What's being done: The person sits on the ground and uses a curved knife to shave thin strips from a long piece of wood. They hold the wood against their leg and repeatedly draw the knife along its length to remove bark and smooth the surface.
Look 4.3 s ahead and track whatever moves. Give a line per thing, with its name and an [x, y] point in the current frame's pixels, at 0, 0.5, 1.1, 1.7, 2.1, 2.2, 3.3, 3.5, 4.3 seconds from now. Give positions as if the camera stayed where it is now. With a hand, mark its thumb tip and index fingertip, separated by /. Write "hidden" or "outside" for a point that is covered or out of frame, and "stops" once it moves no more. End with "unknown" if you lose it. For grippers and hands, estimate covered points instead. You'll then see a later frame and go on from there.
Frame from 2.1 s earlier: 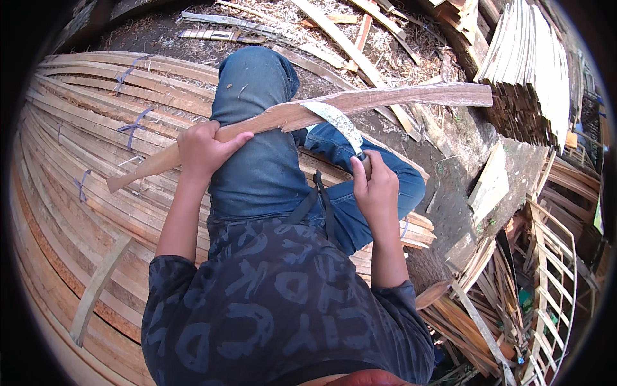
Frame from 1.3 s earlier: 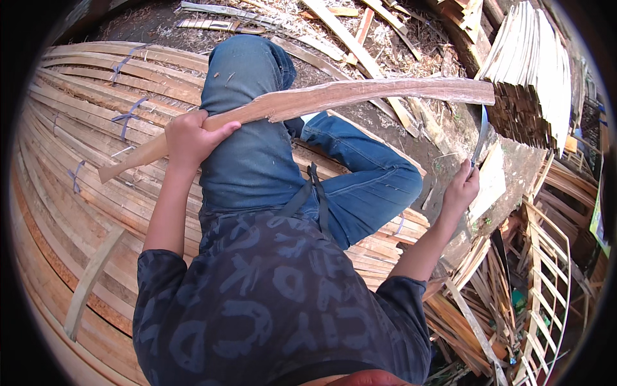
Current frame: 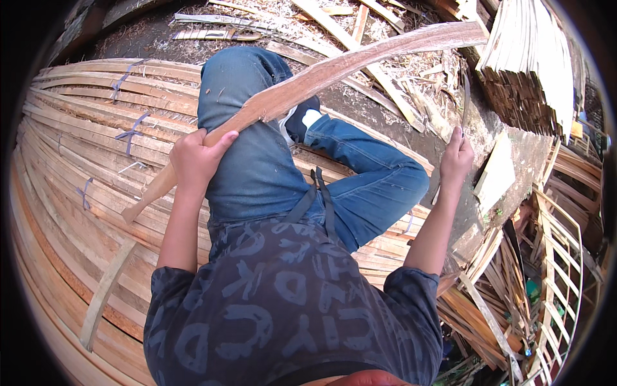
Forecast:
long carved wooden stick: [276, 100] [279, 97] [285, 99] [285, 95] [288, 92] [292, 95] [298, 93] [302, 109] [301, 101]
curved knife: [465, 113] [349, 95] [438, 68] [356, 92] [389, 66] [422, 65] [374, 146] [363, 141] [358, 89]
left hand: [237, 134]/[206, 150] [239, 132]/[207, 149] [244, 132]/[211, 152] [243, 129]/[210, 148] [246, 130]/[213, 148] [247, 130]/[214, 147] [259, 142]/[228, 140] [265, 149]/[235, 145] [268, 148]/[240, 155]
right hand: [453, 126]/[447, 144] [355, 116]/[375, 126] [430, 89]/[432, 109] [365, 117]/[378, 130] [396, 87]/[409, 102] [422, 88]/[428, 106] [359, 139]/[361, 157] [353, 139]/[357, 155] [375, 107]/[380, 107]

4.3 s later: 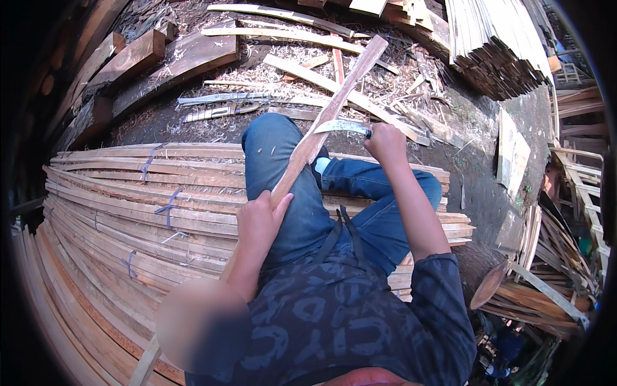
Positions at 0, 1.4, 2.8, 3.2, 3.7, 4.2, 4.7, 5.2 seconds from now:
long carved wooden stick: [306, 152] [299, 151] [295, 166] [293, 163] [290, 164] [294, 160] [297, 166] [304, 172]
curved knife: [351, 127] [340, 115] [339, 129] [335, 117] [436, 98] [379, 146] [363, 105] [390, 91]
left hand: [290, 196]/[268, 207] [279, 198]/[260, 212] [271, 209]/[263, 214] [277, 207]/[268, 210] [271, 213]/[263, 217] [271, 213]/[263, 221] [274, 217]/[262, 222] [283, 214]/[265, 218]
right hand: [370, 138]/[374, 136] [364, 124]/[367, 123] [353, 144]/[359, 141] [357, 130]/[360, 128] [436, 117]/[440, 119] [376, 151]/[380, 164] [384, 117]/[391, 117] [403, 110]/[411, 113]

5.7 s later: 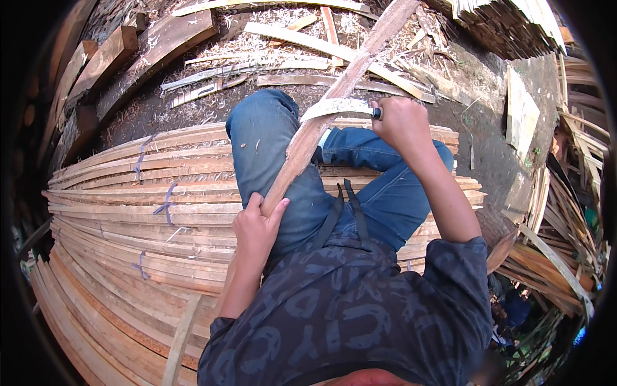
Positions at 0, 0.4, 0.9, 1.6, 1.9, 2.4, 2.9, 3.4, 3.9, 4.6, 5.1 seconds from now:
long carved wooden stick: [302, 149] [306, 149] [315, 151] [304, 140] [312, 148] [301, 149] [287, 133] [289, 145] [296, 144] [299, 153] [297, 146]
curved knife: [350, 106] [359, 110] [432, 59] [353, 96] [414, 56] [358, 117] [333, 109] [326, 104] [353, 73] [381, 100] [384, 45]
left hand: [283, 199]/[262, 211] [283, 196]/[266, 208] [288, 200]/[268, 209] [288, 195]/[271, 206] [288, 198]/[270, 208] [279, 203]/[272, 211] [283, 201]/[282, 198] [275, 202]/[277, 211] [281, 202]/[278, 205] [283, 207]/[279, 216] [285, 203]/[281, 208]
right hand: [375, 114]/[384, 113] [383, 119]/[390, 117] [438, 81]/[443, 84] [372, 107]/[378, 105] [420, 78]/[425, 81] [364, 125]/[368, 123] [349, 124]/[357, 121] [345, 118]/[350, 114] [361, 97]/[369, 97] [385, 113]/[389, 118] [401, 70]/[406, 72]

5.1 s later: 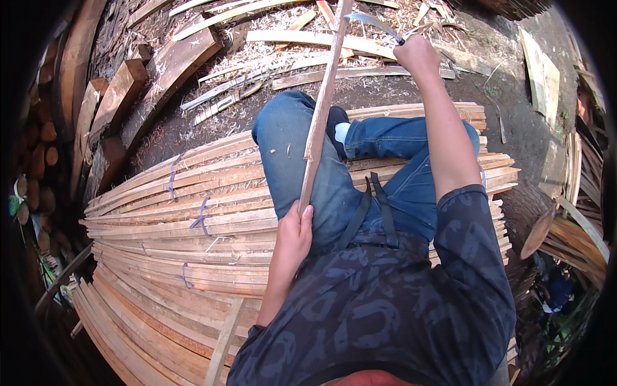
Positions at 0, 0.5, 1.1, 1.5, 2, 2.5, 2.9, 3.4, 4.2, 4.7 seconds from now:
long carved wooden stick: [314, 148] [316, 154] [315, 146] [315, 153] [309, 148] [308, 170] [309, 169] [310, 161] [319, 151] [318, 154]
curved knife: [385, 28] [417, 91] [381, 14] [455, 59] [352, 31] [465, 13] [380, 91] [343, 117] [370, 44] [431, 96]
left hand: [308, 206]/[307, 211] [307, 207]/[306, 215] [309, 206]/[308, 211] [306, 207]/[304, 216] [306, 207]/[305, 212] [302, 220]/[300, 228] [300, 220]/[299, 231] [301, 212]/[301, 219] [311, 210]/[309, 215] [308, 209]/[309, 223]
right hand: [408, 51]/[415, 52] [418, 105]/[424, 111] [408, 35]/[415, 36] [457, 74]/[463, 81] [387, 34]/[393, 33] [469, 30]/[476, 37] [381, 100]/[389, 107] [363, 128]/[371, 128] [395, 58]/[399, 58] [421, 107]/[426, 119]

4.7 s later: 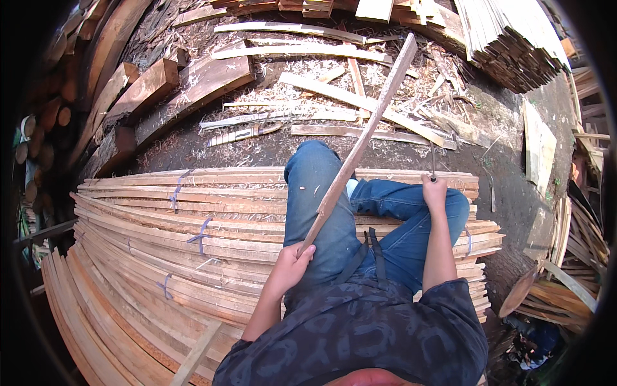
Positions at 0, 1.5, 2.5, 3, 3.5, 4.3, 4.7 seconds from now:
long carved wooden stick: [330, 201] [341, 191] [325, 186] [325, 184] [337, 185] [330, 183] [327, 186]
curved knife: [433, 166] [390, 131] [362, 176] [363, 161] [392, 123] [388, 120] [432, 135]
left hand: [312, 247]/[309, 259] [319, 232]/[306, 236] [305, 229]/[291, 239] [308, 229]/[295, 241] [320, 229]/[306, 240] [314, 230]/[300, 242] [309, 229]/[294, 241]
right hand: [423, 175]/[425, 185] [408, 144]/[415, 143] [377, 186]/[383, 185] [386, 170]/[389, 163] [405, 139]/[410, 139] [405, 134]/[411, 132] [431, 151]/[435, 154]

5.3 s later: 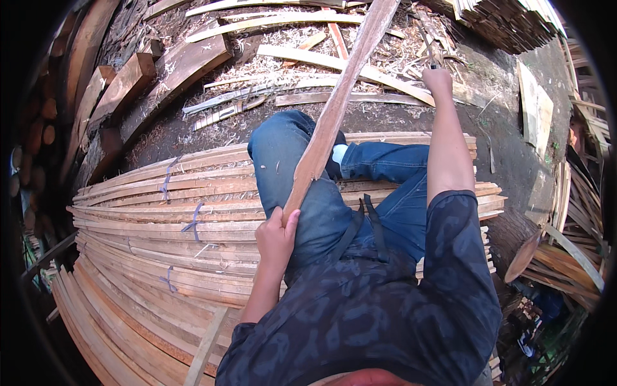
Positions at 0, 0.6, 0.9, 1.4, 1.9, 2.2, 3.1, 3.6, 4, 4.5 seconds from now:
curved knife: [430, 51] [353, 149] [340, 143] [366, 106] [374, 69] [348, 109] [378, 127] [410, 46] [434, 134] [354, 130]
right hand: [424, 76]/[429, 80] [355, 154]/[359, 161] [355, 152]/[358, 146] [380, 123]/[387, 121] [389, 84]/[396, 84] [369, 123]/[376, 120] [378, 135]/[380, 142] [417, 75]/[420, 78] [421, 140]/[424, 153] [363, 142]/[371, 144]

